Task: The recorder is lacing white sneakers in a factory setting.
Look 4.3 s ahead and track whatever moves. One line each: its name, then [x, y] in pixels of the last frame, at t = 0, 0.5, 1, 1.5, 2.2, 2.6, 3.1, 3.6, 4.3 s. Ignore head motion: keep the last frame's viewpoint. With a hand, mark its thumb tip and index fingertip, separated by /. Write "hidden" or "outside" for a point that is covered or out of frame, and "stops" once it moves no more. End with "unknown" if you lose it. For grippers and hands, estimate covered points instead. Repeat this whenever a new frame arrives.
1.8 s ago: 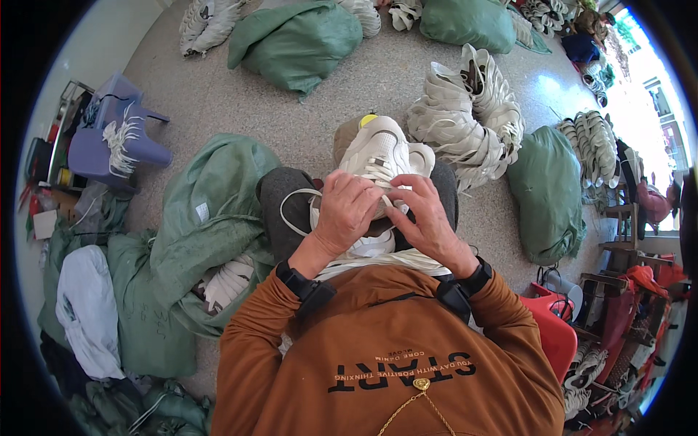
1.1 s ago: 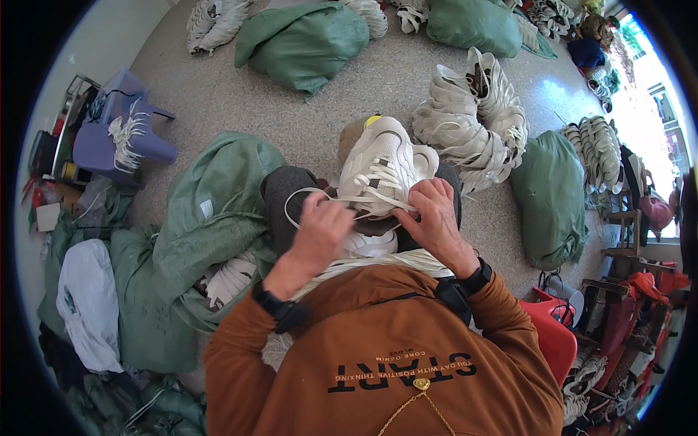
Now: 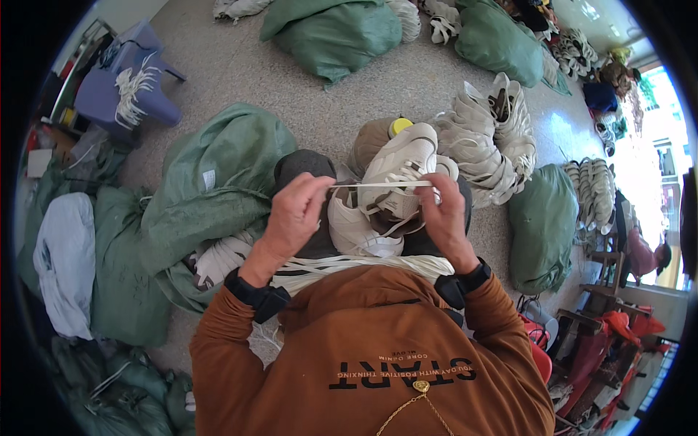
white sneaker upper with brown lining: [398, 174] [401, 178] [405, 173] [400, 200] [402, 162] [400, 174] [405, 173] stops
white shoelace: [382, 185] [410, 172] [415, 175] [382, 163] [394, 177] [410, 210] [393, 190] stops
left hand: [321, 191]/[332, 181] [336, 188]/[338, 185] [377, 187]/[375, 185] [383, 199]/[382, 193] [376, 191]/[377, 183] [374, 196]/[371, 192] [370, 176]/[370, 174] [366, 177]/[369, 180] [353, 189]/[351, 174]
right hand: [423, 190]/[422, 182] [471, 150]/[459, 148] [438, 139]/[425, 144] [383, 130]/[377, 134] [391, 200]/[398, 201] [456, 248]/[461, 250] [431, 218]/[434, 203] [423, 214]/[424, 203] [436, 209]/[435, 197]

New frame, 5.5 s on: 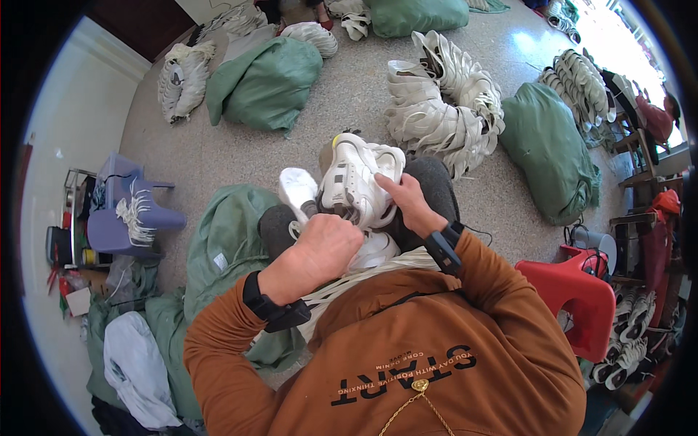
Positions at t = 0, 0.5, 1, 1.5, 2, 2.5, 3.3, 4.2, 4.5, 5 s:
white sneaker upper with brown lining: [300, 194] [263, 215] [260, 236] [286, 204] stops
stack of white sneaker uppers: [360, 180] [345, 143] [361, 190] [363, 193] [363, 187] [359, 174] [359, 189] stops
white shoelace: [296, 228] [326, 200] [303, 270] stops
white shoelace: hidden hidden hidden hidden hidden hidden hidden [380, 278] [354, 258] [399, 254]
left hand: [353, 256]/[344, 243] [293, 266]/[284, 243] [272, 275]/[262, 267] [343, 199]/[330, 182] [343, 181]/[329, 166] [372, 226]/[349, 188] [349, 243]/[335, 193] [366, 278]/[369, 275] [284, 256]/[285, 253] [262, 292]/[262, 290]
right hand: [376, 178]/[375, 179] [346, 116]/[335, 112] [392, 191]/[381, 173] [410, 194]/[401, 190] [381, 172]/[373, 171] [379, 229]/[380, 193] [408, 226]/[407, 217] [402, 275]/[401, 273] [423, 263]/[429, 271] [557, 184]/[555, 212]

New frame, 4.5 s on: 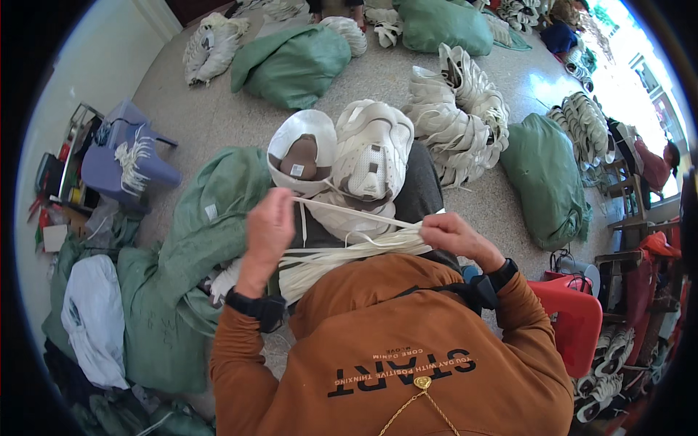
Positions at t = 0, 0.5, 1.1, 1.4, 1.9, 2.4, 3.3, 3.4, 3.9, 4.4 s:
white shoelace: [358, 213] [404, 216] [433, 199] [404, 170] [403, 170] [420, 188] [392, 160] [389, 158] [383, 158] [378, 159]
left hand: [288, 198]/[289, 196] [248, 246]/[248, 245] [378, 198]/[377, 192] [370, 229]/[374, 224] [378, 174]/[377, 153] [372, 163]/[375, 160] [386, 184]/[380, 167] [389, 178]/[378, 161] [381, 179]/[376, 165] [377, 176]/[378, 165]
right hand: [425, 231]/[428, 242] [554, 175]/[551, 200] [434, 185]/[424, 181] [408, 164]/[400, 167] [409, 165]/[401, 167] [418, 178]/[412, 181] [396, 161]/[394, 161] [394, 159]/[392, 159] [384, 168]/[381, 164] [380, 162]/[390, 160]

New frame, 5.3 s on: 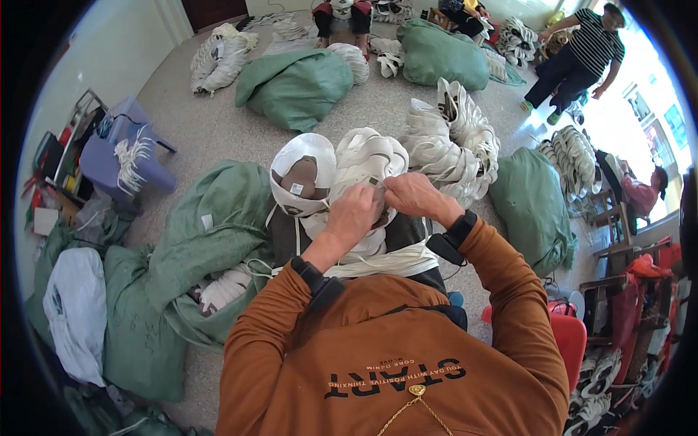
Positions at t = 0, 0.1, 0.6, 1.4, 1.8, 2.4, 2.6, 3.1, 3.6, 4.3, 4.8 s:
white shoelace: [382, 185] [383, 188] [348, 169] [388, 220] [399, 218] [385, 224] [408, 225] [388, 212] [382, 190] [374, 201] [371, 196]
left hand: [377, 201]/[373, 194] [379, 196]/[373, 192] [298, 163]/[293, 169] [368, 231]/[375, 236] [347, 236]/[348, 242] [356, 230]/[356, 235] [370, 229]/[368, 235] [368, 214]/[364, 219] [369, 195]/[368, 189] [365, 178]/[360, 169] [345, 194]/[365, 167]
right hand: [388, 193]/[397, 193] [388, 194]/[396, 193] [385, 188]/[391, 177] [408, 216]/[404, 207] [451, 202]/[453, 214] [413, 223]/[412, 224] [453, 218]/[454, 216] [413, 208]/[410, 206] [391, 203]/[391, 198] [393, 198]/[393, 193] [380, 195]/[377, 197]

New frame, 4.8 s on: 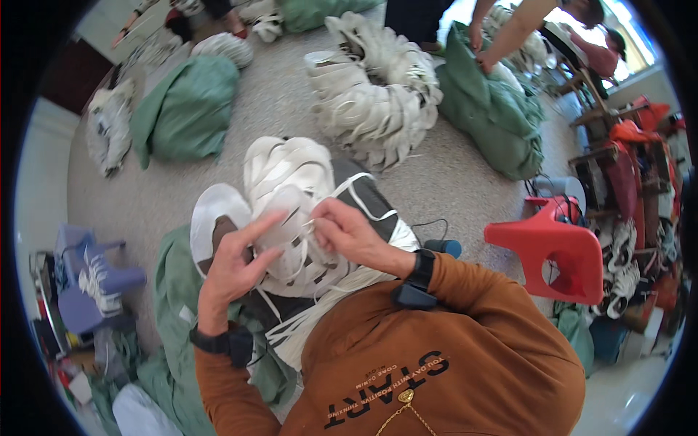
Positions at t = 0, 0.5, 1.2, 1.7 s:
white shoelace: [308, 229] [294, 215] [298, 223] [294, 222]
left hand: [277, 256]/[280, 212] [268, 228]/[275, 208] [291, 232]/[287, 215] [287, 230]/[286, 217]
right hand: [317, 222]/[315, 225] [319, 211]/[316, 215] [309, 221]/[310, 220] [302, 221]/[305, 221]

